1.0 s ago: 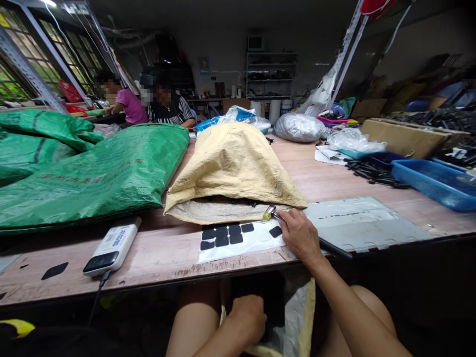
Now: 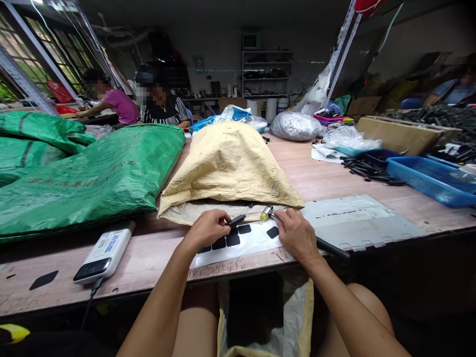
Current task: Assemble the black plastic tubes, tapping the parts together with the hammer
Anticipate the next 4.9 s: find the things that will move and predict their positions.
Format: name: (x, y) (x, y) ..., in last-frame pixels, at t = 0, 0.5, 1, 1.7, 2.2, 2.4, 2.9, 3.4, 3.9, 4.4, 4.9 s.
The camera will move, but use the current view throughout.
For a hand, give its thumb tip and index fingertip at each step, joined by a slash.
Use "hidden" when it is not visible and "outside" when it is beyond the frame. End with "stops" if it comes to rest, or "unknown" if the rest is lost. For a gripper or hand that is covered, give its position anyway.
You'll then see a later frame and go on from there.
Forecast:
small hammer with yellow tip and black handle: (303, 232) (299, 232) (269, 249) (273, 250) (306, 226) stops
black plastic tube: (233, 222) (236, 241) (235, 240) (234, 239) (235, 237) (233, 236) (268, 328) hidden hidden hidden hidden
left hand: (227, 229)/(230, 225) (238, 244)/(238, 239) (237, 244)/(240, 237) (237, 244)/(241, 237) (238, 241)/(238, 238) (237, 236)/(238, 238) (268, 329)/(268, 328) (281, 346)/(283, 328) (221, 204)/(219, 204) (228, 208)/(224, 208) (238, 245)/(238, 238)
right hand: (280, 220)/(275, 214) (280, 220)/(275, 214) (259, 242)/(249, 231) (264, 243)/(252, 231) (284, 216)/(277, 211) stops

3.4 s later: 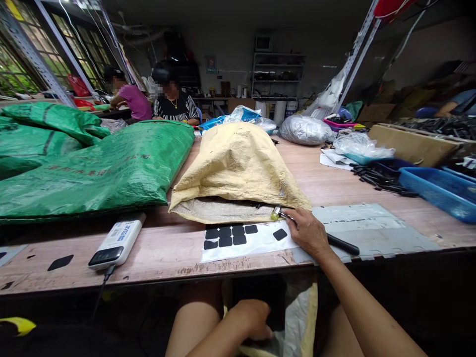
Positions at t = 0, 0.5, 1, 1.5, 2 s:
small hammer with yellow tip and black handle: (314, 231) (314, 231) (314, 231) (315, 231) (276, 242)
left hand: (283, 347)/(285, 329) (229, 202)/(227, 202) (235, 206)/(231, 206) (244, 243)/(245, 237) (245, 243)/(246, 238)
right hand: (290, 219)/(284, 212) (291, 219)/(284, 212) (291, 219)/(284, 212) (290, 219)/(285, 212) (268, 233)/(258, 222)

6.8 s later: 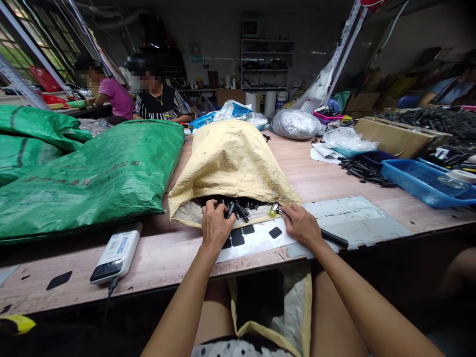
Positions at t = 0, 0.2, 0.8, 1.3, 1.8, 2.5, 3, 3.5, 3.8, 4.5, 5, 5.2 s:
small hammer with yellow tip and black handle: (308, 225) (308, 226) (310, 225) (278, 255) (280, 253) (303, 228) stops
black plastic tube: (228, 212) (229, 212) (244, 243) (240, 244) (242, 244) (241, 245) (257, 269) hidden hidden hidden hidden hidden
black plastic tube: hidden hidden (217, 222) (217, 222) (217, 222) (217, 222) (217, 222) (217, 222) (217, 222) (217, 224) (244, 240) (244, 239)
left hand: (232, 215)/(228, 213) (231, 214)/(229, 211) (247, 248)/(248, 240) (245, 248)/(246, 242) (246, 248)/(247, 242) (244, 251)/(243, 244) (260, 276)/(262, 268) (268, 312)/(272, 293) (245, 258)/(253, 252) (214, 226)/(216, 224) (245, 245)/(246, 238) (241, 245)/(242, 239)
right hand: (286, 216)/(281, 211) (286, 216)/(281, 211) (287, 213)/(282, 209) (268, 246)/(258, 232) (267, 248)/(255, 232) (283, 220)/(275, 213) stops

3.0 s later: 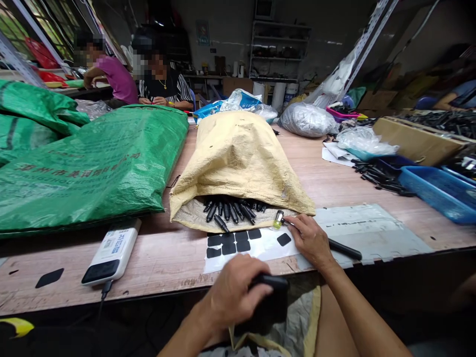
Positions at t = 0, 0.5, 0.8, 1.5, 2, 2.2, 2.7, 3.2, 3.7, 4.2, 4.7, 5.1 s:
small hammer with yellow tip and black handle: (316, 236) (317, 237) (317, 237) (317, 237) (317, 236) (317, 236) (287, 258) (290, 262) (313, 230) stops
black plastic tube: (222, 223) (222, 223) (222, 223) (221, 225) (251, 245) (250, 244) (247, 245) (248, 244) (248, 245) (295, 323) hidden hidden
left hand: (269, 290)/(271, 281) (271, 321)/(275, 300) (253, 269)/(261, 262) (218, 227)/(221, 225) (251, 251)/(252, 244) (247, 250)/(249, 244) (247, 249)/(245, 247) (246, 249)/(248, 243) (249, 250)/(247, 244) (291, 330)/(291, 317) outside/(316, 343) (304, 262)/(304, 250)
right hand: (292, 226)/(285, 218) (292, 226)/(285, 219) (292, 226)/(285, 219) (292, 225)/(285, 218) (292, 226)/(285, 218) (293, 225)/(285, 218) (265, 248)/(253, 235) (275, 248)/(262, 237) (290, 221)/(283, 217) stops

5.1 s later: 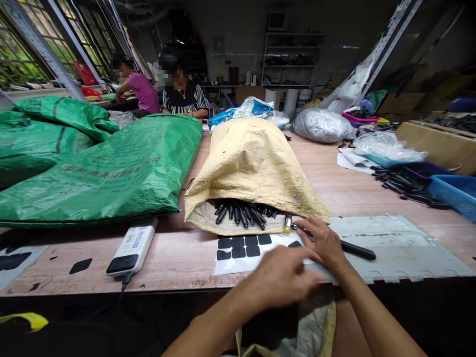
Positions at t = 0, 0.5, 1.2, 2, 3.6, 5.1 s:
small hammer with yellow tip and black handle: (329, 239) (327, 239) (329, 242) (300, 264) (327, 241) (327, 241)
black plastic tube: (221, 215) (221, 213) (256, 243) (255, 245) hidden hidden
left hand: (316, 271)/(316, 259) (221, 216)/(219, 218) (254, 249)/(256, 242) (255, 248)/(258, 243) unknown
right hand: (300, 230)/(295, 223) (301, 230)/(294, 224) (302, 227)/(294, 219) (278, 249)/(266, 237) (298, 229)/(293, 223) (298, 229)/(293, 223)

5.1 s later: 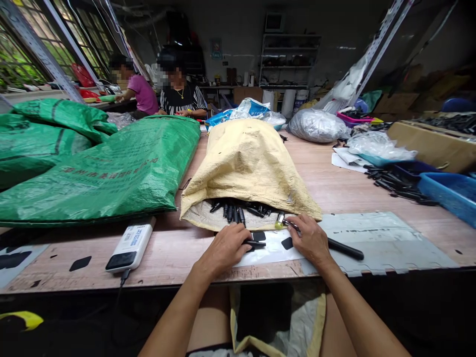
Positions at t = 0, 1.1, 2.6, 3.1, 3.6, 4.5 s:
small hammer with yellow tip and black handle: (318, 237) (292, 263) (313, 231) (314, 231) (314, 230) (307, 246)
black plastic tube: (251, 243) (251, 244) (272, 319) hidden hidden hidden
left hand: (250, 246)/(250, 243) (248, 249)/(249, 245) (271, 324)/(272, 317) (279, 290)/(279, 291) (220, 206)/(216, 207) (253, 250)/(256, 245)
right hand: (291, 226)/(286, 220) (269, 249)/(257, 236) (287, 225)/(282, 221) (287, 225)/(282, 221) (287, 225)/(282, 221) (282, 234)/(272, 224)

